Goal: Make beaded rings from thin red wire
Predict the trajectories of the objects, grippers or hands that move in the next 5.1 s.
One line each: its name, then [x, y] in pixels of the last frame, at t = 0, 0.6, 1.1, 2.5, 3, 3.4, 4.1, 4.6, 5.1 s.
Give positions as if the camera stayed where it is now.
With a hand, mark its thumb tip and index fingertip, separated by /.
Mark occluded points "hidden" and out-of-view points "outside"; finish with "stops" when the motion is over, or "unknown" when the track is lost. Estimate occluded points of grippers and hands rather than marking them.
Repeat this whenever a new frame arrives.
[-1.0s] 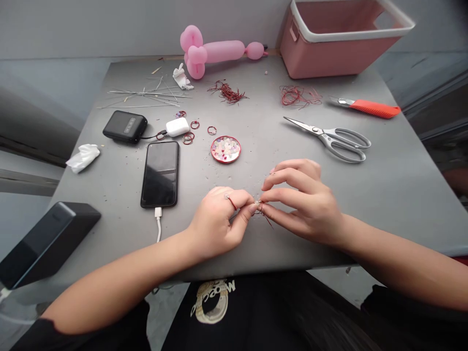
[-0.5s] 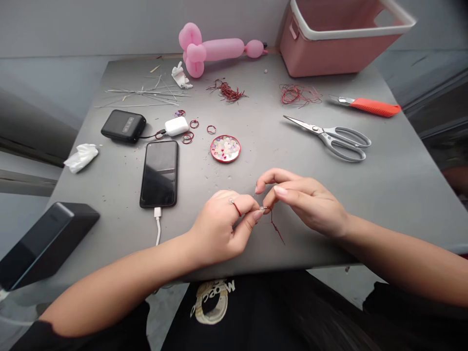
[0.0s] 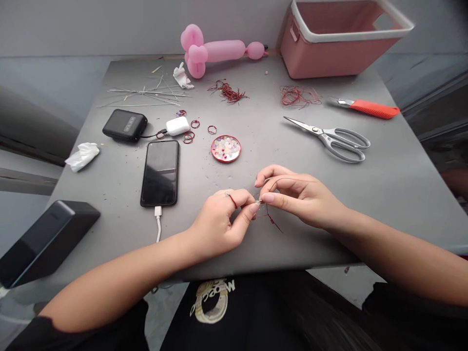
thin red wire with beads: [263, 204] [267, 211] [256, 189] [259, 199] [260, 203] [263, 203] [260, 202] [271, 187] [268, 188]
left hand: [255, 207]/[252, 220] [258, 213]/[256, 224] [250, 193]/[248, 206] [252, 203]/[252, 213] [255, 205]/[251, 216] [254, 208]/[253, 218] [256, 205]/[254, 214] [198, 172]/[201, 155] unknown
right hand: [261, 198]/[263, 207] [278, 187]/[278, 202] [308, 145]/[294, 158] [264, 200]/[260, 203] [263, 201]/[266, 204] [276, 186]/[264, 208] [264, 202]/[261, 204] [273, 181]/[271, 188] [272, 185]/[269, 190]

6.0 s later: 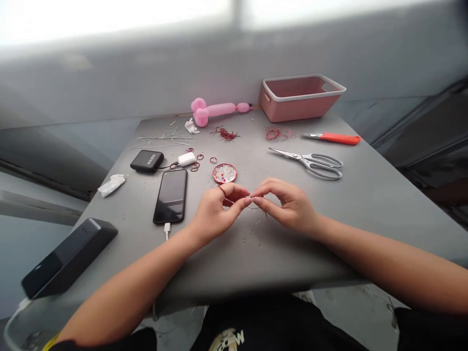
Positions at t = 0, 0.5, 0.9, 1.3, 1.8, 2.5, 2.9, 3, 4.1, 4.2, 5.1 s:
thin red wire with beads: [252, 199] [252, 201] [254, 210] [254, 209] [256, 213] [254, 207] [255, 213] [256, 214] [261, 217] [261, 216] [259, 210]
left hand: [255, 201]/[252, 198] [256, 215]/[250, 201] [259, 217]/[254, 204] [260, 220]/[253, 202] [260, 221]/[255, 207] [257, 215]/[246, 205] [257, 220]/[243, 218] [258, 220]/[242, 219] [258, 218]/[259, 215] [259, 218]/[260, 217] [257, 216]/[255, 210]
right hand: [254, 200]/[253, 203] [256, 201]/[256, 207] [259, 208]/[259, 215] [256, 207]/[258, 213] [254, 208]/[260, 218] [261, 208]/[257, 208] [262, 212]/[255, 216] [263, 212]/[256, 217] [265, 214]/[265, 221] [265, 213]/[264, 222] [258, 210]/[258, 210]

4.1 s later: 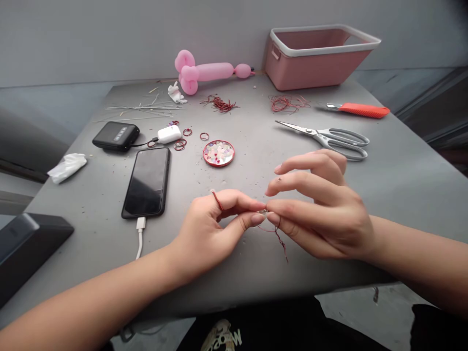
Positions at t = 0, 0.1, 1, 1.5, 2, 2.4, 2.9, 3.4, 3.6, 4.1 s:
thin red wire with beads: [267, 214] [268, 213] [264, 203] [263, 208] [261, 200] [261, 207] [265, 216] [267, 211] [268, 216] [268, 216]
left hand: [264, 215]/[264, 211] [264, 216]/[266, 214] [262, 213]/[259, 204] [262, 218]/[260, 212] [261, 211]/[254, 221] [264, 218]/[256, 227] [266, 224]/[261, 235] [257, 213]/[256, 226] [261, 219]/[258, 232] [264, 223]/[263, 238]
right hand: [274, 210]/[273, 220] [275, 209]/[271, 221] [264, 204]/[263, 204] [261, 200]/[270, 215] [267, 201]/[270, 209] [272, 207]/[260, 209] [274, 217]/[270, 225] [267, 214]/[267, 225] [267, 217]/[268, 221] [276, 215]/[268, 227]

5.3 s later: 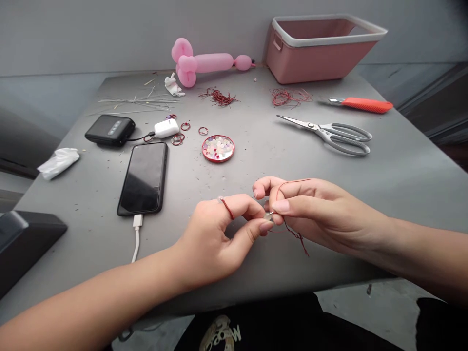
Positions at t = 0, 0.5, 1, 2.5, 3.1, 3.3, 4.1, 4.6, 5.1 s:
thin red wire with beads: [273, 214] [263, 196] [267, 211] [268, 205] [276, 213] [276, 212] [279, 218] [276, 216] [273, 209]
left hand: [266, 221]/[264, 231] [262, 209]/[255, 223] [267, 220]/[261, 234] [263, 211]/[258, 223] [274, 219]/[265, 229] [273, 218]/[263, 228] [276, 225]/[267, 235] [270, 222]/[262, 232] [267, 213]/[259, 228]
right hand: [269, 205]/[279, 225] [274, 194]/[274, 195] [273, 207]/[264, 213] [284, 218]/[280, 231] [276, 220]/[276, 224] [272, 220]/[280, 216] [274, 223]/[269, 221] [268, 231]/[274, 228] [287, 184]/[286, 200]

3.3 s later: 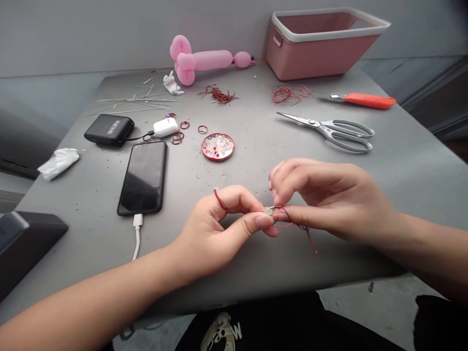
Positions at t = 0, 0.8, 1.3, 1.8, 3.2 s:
left hand: [273, 216]/[263, 226] [276, 223]/[268, 233] [270, 220]/[262, 231] [267, 211]/[260, 227] [266, 208]/[258, 221]
right hand: [273, 218]/[281, 214] [275, 221]/[270, 219] [269, 229]/[275, 226] [288, 181]/[287, 198] [274, 218]/[271, 217]

